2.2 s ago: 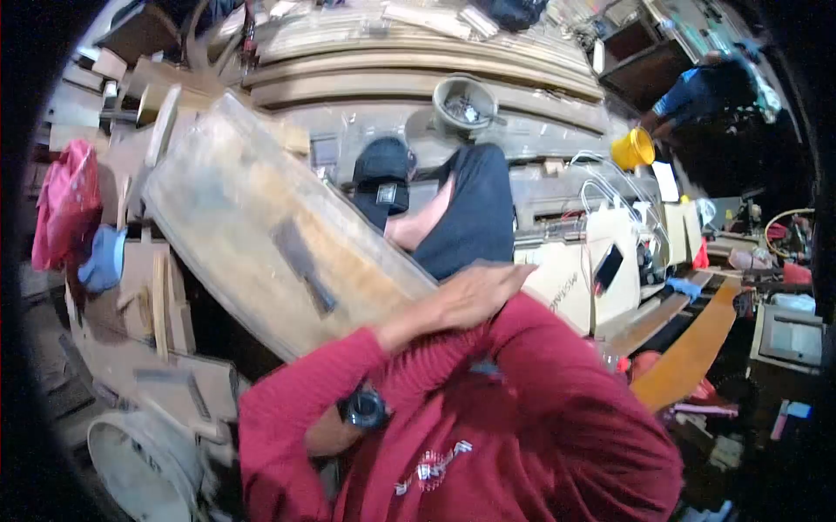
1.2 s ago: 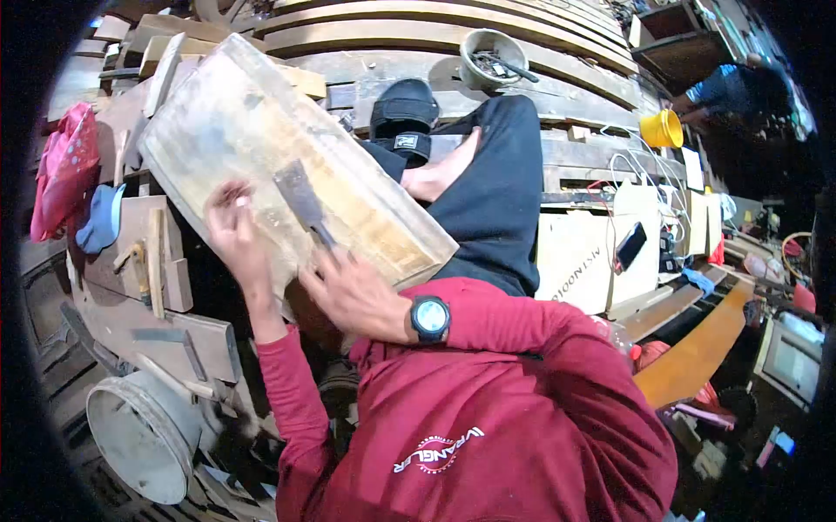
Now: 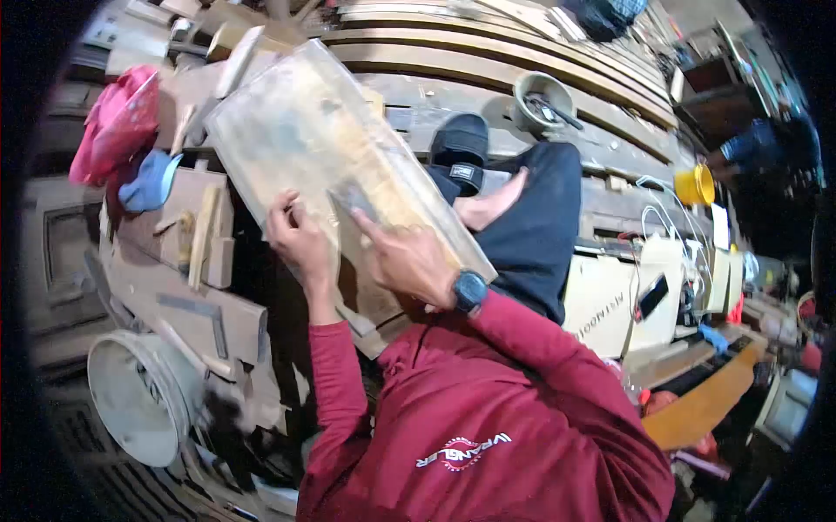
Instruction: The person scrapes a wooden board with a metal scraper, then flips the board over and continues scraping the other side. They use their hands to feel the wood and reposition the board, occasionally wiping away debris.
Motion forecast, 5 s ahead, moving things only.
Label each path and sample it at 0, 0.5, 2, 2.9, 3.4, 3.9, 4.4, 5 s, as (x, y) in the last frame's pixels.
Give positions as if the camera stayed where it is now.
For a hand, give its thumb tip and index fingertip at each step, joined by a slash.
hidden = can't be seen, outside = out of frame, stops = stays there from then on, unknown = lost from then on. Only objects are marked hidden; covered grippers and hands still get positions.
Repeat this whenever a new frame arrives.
metal scraper: (359, 209) (328, 220) (353, 230) (388, 222) (336, 222) (315, 228) (312, 222) (404, 292)
left hand: (296, 205)/(293, 194) (287, 215)/(289, 205) (388, 248)/(378, 237) (416, 252)/(411, 251) (393, 254)/(386, 246) (386, 243)/(362, 207) (391, 243)/(356, 194) (414, 292)/(411, 215)
right hand: (376, 255)/(359, 208) (355, 258)/(342, 219) (702, 173)/(671, 129) (586, 215)/(547, 200) (380, 134)/(354, 153) (353, 136)/(335, 146) (377, 142)/(368, 147) (398, 259)/(403, 243)

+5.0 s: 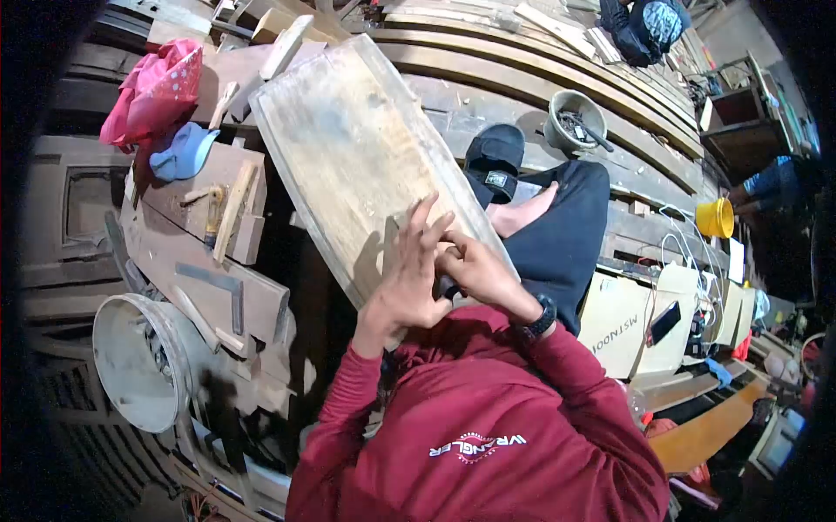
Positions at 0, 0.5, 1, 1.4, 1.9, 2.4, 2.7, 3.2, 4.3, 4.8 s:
wooden board: (372, 170) (376, 189) (380, 194) (378, 202) (387, 209) (391, 203) (391, 203) (391, 203) (370, 175) (380, 168)
metal scraper: (443, 283) (425, 222) (415, 222) (438, 240) (443, 257) (440, 253) (424, 258) (438, 272) (393, 243) (395, 259)
left hand: (445, 288)/(454, 212) (338, 189)/(321, 161) (333, 182)/(310, 164) (334, 184)/(313, 164) (317, 190)/(306, 177) (404, 366)/(398, 364) (374, 433)/(402, 381) (394, 397)/(408, 386) (356, 196)/(323, 184) (335, 204)/(322, 186)
right hand: (433, 255)/(437, 241) (447, 260)/(435, 227) (442, 255)/(426, 227) (465, 270)/(449, 248) (470, 278)/(454, 260) (462, 291)/(450, 261) (455, 292)/(434, 265) (469, 300)/(445, 276) (431, 278)/(402, 243) (438, 283)/(407, 257)

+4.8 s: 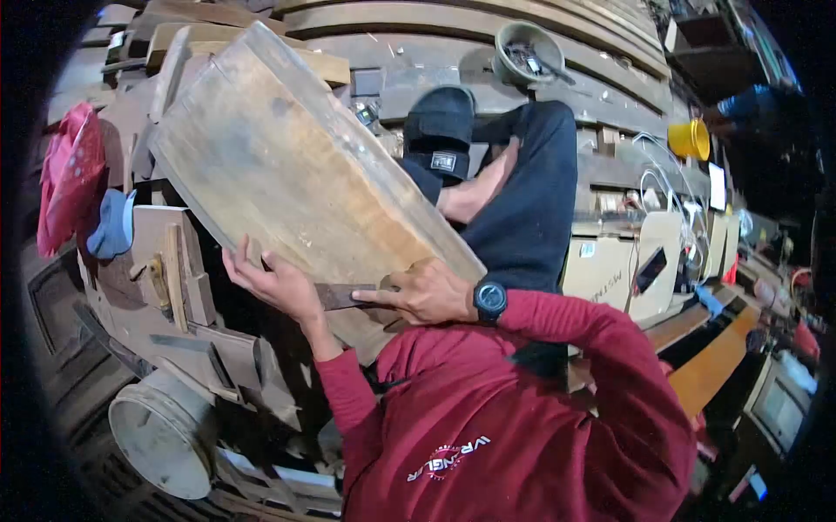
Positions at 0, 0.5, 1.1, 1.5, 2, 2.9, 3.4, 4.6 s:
wooden board: (300, 189) (292, 185) (304, 193) (307, 201) (316, 191) (321, 193) (307, 199) (294, 205)
metal scraper: (344, 296) (400, 227) (356, 258) (383, 271) (377, 264) (406, 292) (384, 272) (395, 248)
left hand: (263, 254)/(243, 239) (277, 243)/(252, 236) (270, 247)/(245, 236) (265, 244)/(244, 231) (266, 240)/(248, 227) (265, 240)/(250, 227) (267, 241)/(253, 230) (356, 309)/(327, 289)
right hand: (396, 306)/(354, 294) (427, 255)/(410, 232) (380, 282)/(348, 256) (413, 302)/(391, 276) (410, 301)/(390, 265) (436, 334)/(417, 293) (421, 299)/(396, 274) (425, 276)/(407, 253)

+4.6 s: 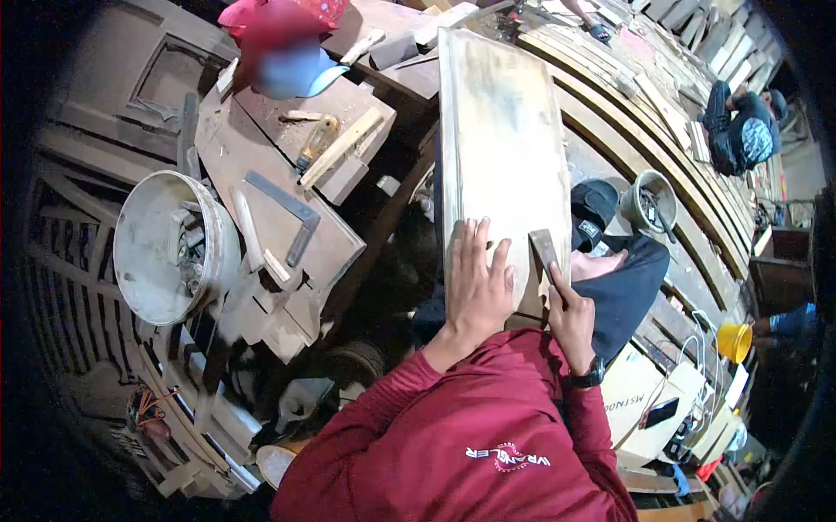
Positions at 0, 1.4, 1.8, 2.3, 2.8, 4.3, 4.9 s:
wooden board: (506, 176) (488, 175) (485, 177) (484, 176) (482, 174) (489, 176) (487, 183)
metal scraper: (546, 254) (536, 264) (524, 265) (533, 263) (509, 232) (515, 227) (516, 241)
left hand: (508, 269)/(504, 239) (453, 274)/(436, 258) (444, 279)/(426, 261) (449, 271)/(432, 256) (449, 273)/(432, 255) (453, 269)/(442, 262) (450, 269)/(440, 262)
right hand: (551, 287)/(552, 262) (553, 289)/(561, 272) (545, 290)/(553, 269) (550, 289)/(560, 272) (517, 280)/(520, 243) (514, 275)/(525, 234) (513, 288)/(523, 251)

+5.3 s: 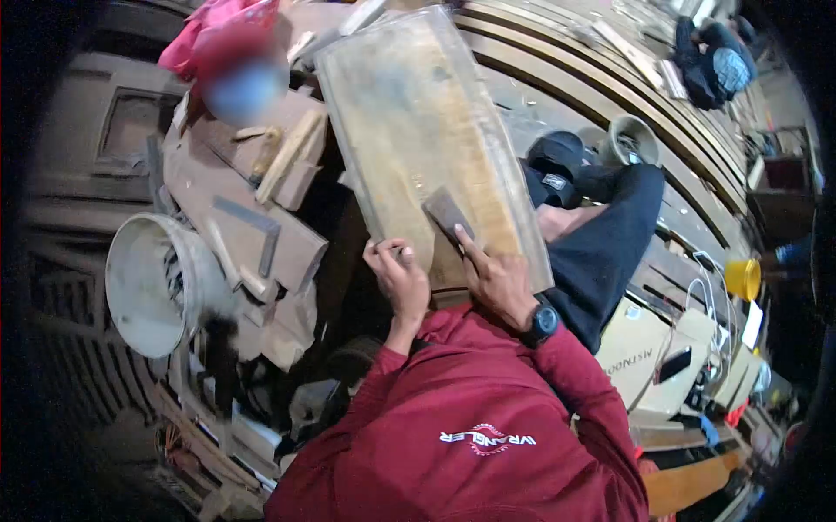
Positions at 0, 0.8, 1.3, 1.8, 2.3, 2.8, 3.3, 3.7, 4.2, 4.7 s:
metal scraper: (451, 218) (469, 203) (479, 204) (471, 183) (478, 204) (480, 202) (484, 203) (474, 202) (460, 187) (454, 182)
left hand: (408, 249)/(397, 244) (393, 295)/(395, 293) (410, 317)/(452, 282) (532, 330)/(541, 308) (584, 390)/(592, 375) (496, 361)/(527, 312) (527, 347)/(556, 302) (644, 390)/(659, 377) (385, 211)/(361, 198) (389, 208)/(359, 197)
right hand: (469, 263)/(458, 225) (487, 240)/(479, 210) (501, 260)/(492, 223) (495, 249)/(493, 232) (492, 244)/(491, 217) (491, 246)/(490, 212) (496, 244)/(494, 213) (491, 239)/(485, 212) (481, 236)/(476, 201) (473, 225)/(467, 191)

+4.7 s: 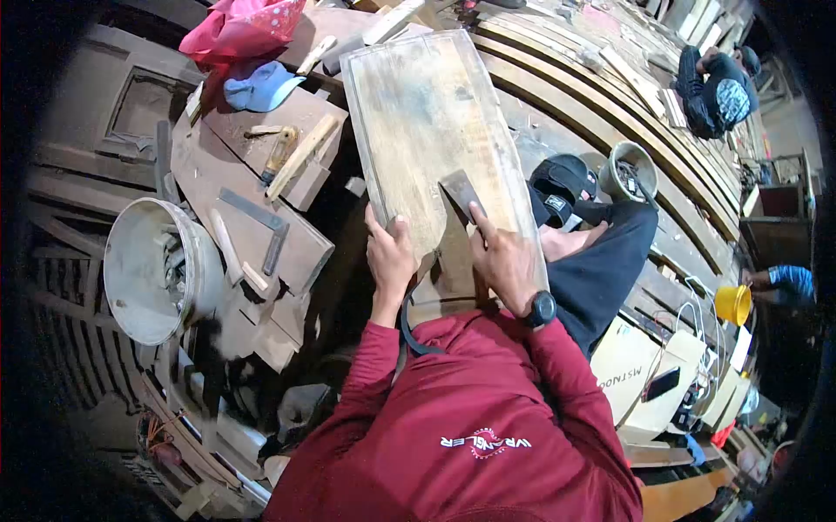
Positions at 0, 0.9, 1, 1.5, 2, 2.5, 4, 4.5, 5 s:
metal scraper: (465, 196) (469, 193) (478, 204) (490, 229) (461, 238) (460, 239) (551, 151) (552, 161) (532, 200)
right hand: (480, 239)/(477, 206) (475, 235)/(477, 200) (484, 242)/(486, 211) (495, 268)/(496, 237) (479, 279)/(470, 244) (477, 279)/(469, 242) (563, 172)/(563, 161) (559, 183)/(562, 171) (547, 235)/(556, 210)

